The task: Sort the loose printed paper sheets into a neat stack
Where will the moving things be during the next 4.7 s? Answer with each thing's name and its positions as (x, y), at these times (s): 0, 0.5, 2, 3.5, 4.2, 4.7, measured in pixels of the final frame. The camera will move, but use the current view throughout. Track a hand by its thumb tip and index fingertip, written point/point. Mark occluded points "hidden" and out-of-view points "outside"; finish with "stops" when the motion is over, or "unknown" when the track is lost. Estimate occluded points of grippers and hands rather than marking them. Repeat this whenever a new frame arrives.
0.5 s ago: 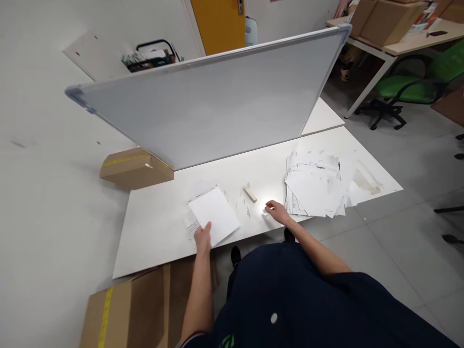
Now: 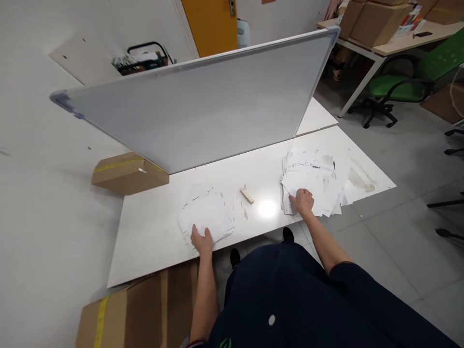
paper sheets with printed table: (299, 185) (275, 189) (254, 207) (248, 210) (251, 215) (269, 215)
left hand: (206, 228)/(194, 224) (231, 219)/(223, 213) (231, 212)/(234, 209) (240, 216)/(241, 216) (241, 222)/(242, 217) (239, 217)/(240, 213)
right hand: (292, 195)/(299, 192) (283, 190)/(281, 195) (277, 186)/(277, 193) (261, 208)/(258, 205) (271, 210)/(266, 211) (278, 207)/(278, 208)

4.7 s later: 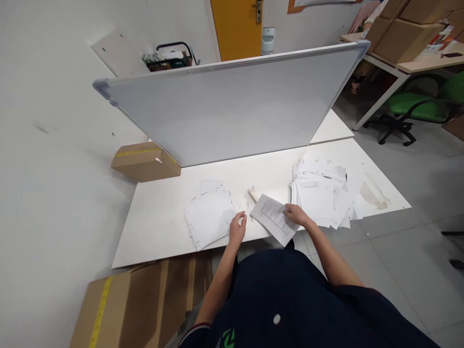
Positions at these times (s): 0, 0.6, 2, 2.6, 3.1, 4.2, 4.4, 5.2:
paper sheets with printed table: (275, 218) (277, 213) (202, 220) (206, 217) (206, 220) stops
white paper sheets: hidden hidden (310, 194) (303, 192) (269, 213) (260, 209) (254, 211) (257, 215)
left hand: (245, 217)/(246, 213) (251, 215)/(253, 206) (198, 227)/(195, 227) (213, 223)/(202, 215) (250, 213)/(257, 214) (238, 208)/(240, 207) (239, 210)/(242, 207) (249, 216)/(249, 211)
right hand: (285, 212)/(285, 213) (288, 213)/(286, 214) (301, 202)/(309, 197) (308, 201)/(306, 202) (284, 205)/(290, 210) (278, 201)/(279, 206) (269, 206)/(271, 212) (268, 213)/(265, 211)

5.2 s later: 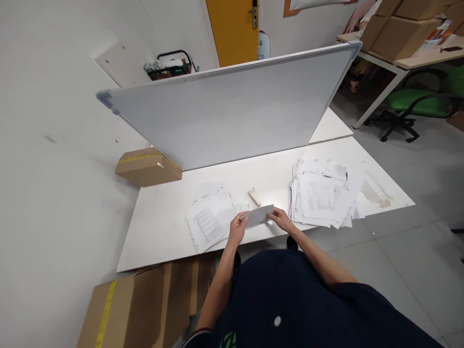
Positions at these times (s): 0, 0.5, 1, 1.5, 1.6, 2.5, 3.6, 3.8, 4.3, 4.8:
white paper sheets: (257, 216) (258, 219) (260, 221) (282, 221) (282, 222) (278, 214) (209, 219) (212, 216) (209, 220) (209, 220)
white printed paper sheets: hidden hidden hidden hidden hidden (320, 197) (320, 197) (318, 196) (272, 202) (253, 219)
left hand: (249, 217)/(249, 212) (240, 215)/(242, 212) (251, 224)/(255, 220) (248, 221)/(249, 216) (249, 221)/(250, 217) (253, 215)/(257, 205) (200, 231)/(190, 231) (202, 230)/(187, 228) (241, 218)/(239, 213) (238, 213)/(240, 209)
right hand: (269, 214)/(266, 212) (272, 213)/(269, 215) (272, 220)/(271, 219) (289, 217)/(289, 219) (290, 218)/(289, 219) (284, 211)/(283, 211) (302, 203)/(311, 197) (301, 204)/(307, 202) (285, 200)/(284, 205) (268, 215)/(269, 222)

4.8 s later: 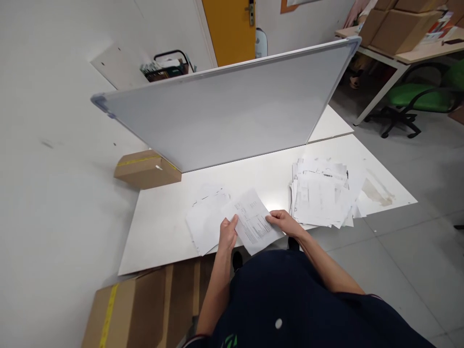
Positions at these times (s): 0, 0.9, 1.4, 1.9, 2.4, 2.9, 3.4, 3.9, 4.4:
white printed paper sheets: (253, 221) (257, 216) (251, 216) (256, 217) (253, 215) (256, 218) (260, 221) (284, 222) (280, 216)
left hand: (238, 214)/(239, 211) (231, 213)/(234, 209) (240, 217)/(241, 212) (247, 219)/(247, 215) (243, 216)/(243, 213) (248, 223)/(244, 211) (251, 221)/(253, 218) (248, 224)/(250, 219) (252, 220)/(254, 214)
right hand: (268, 216)/(269, 223) (274, 202)/(277, 207) (267, 206)/(265, 198) (267, 215)/(263, 212) (266, 215)/(263, 213) (272, 214)/(271, 216) (273, 215)/(271, 215) (292, 219)/(291, 219) (287, 214)/(287, 214)

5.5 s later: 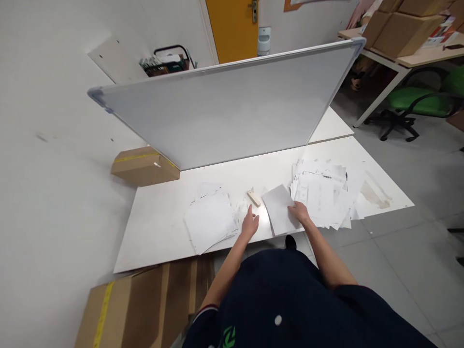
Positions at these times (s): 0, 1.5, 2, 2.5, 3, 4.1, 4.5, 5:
white printed paper sheets: (281, 210) (208, 223) stops
paper sheets with dense text: hidden (311, 194) (283, 192) (250, 218) (248, 215) (253, 213) (255, 209) (254, 216)
left hand: (258, 215)/(252, 206) (229, 227)/(220, 217) (244, 226)/(239, 218) (239, 219)/(241, 216) (240, 218)/(240, 215) (239, 214)/(239, 211) (244, 218)/(244, 215) (245, 219)/(244, 214)
right hand: (289, 207)/(288, 207) (294, 210)/(302, 205) (287, 209)/(283, 208) (284, 210)/(283, 210) (298, 214)/(297, 211) (276, 213)/(277, 214) (272, 211)/(272, 200) (265, 214)/(264, 212)

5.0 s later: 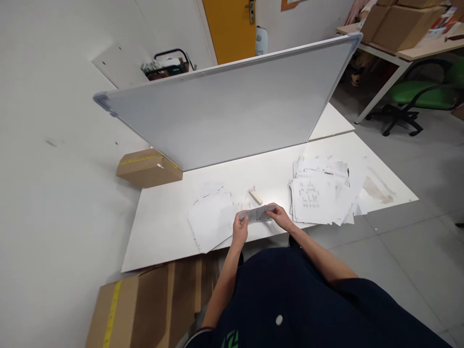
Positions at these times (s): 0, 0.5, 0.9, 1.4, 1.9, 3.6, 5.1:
paper sheets with dense text: (257, 214) (257, 213) (255, 212) (259, 217) (278, 221) (256, 212) (213, 214)
paper sheet with handwriting: (310, 199) (310, 199) (310, 199) (310, 199) (310, 199) (310, 199) (304, 190)
left hand: (248, 216)/(246, 212) (246, 215)/(246, 213) (241, 219)/(236, 208) (245, 223)/(251, 217) (250, 217)/(252, 213) (248, 220)/(248, 220) (233, 222)/(225, 212)
right hand: (268, 211)/(266, 209) (268, 214)/(266, 213) (279, 210)/(274, 210) (281, 214)/(277, 214) (286, 212)/(286, 214) (270, 212)/(268, 214) (303, 206)/(302, 209)

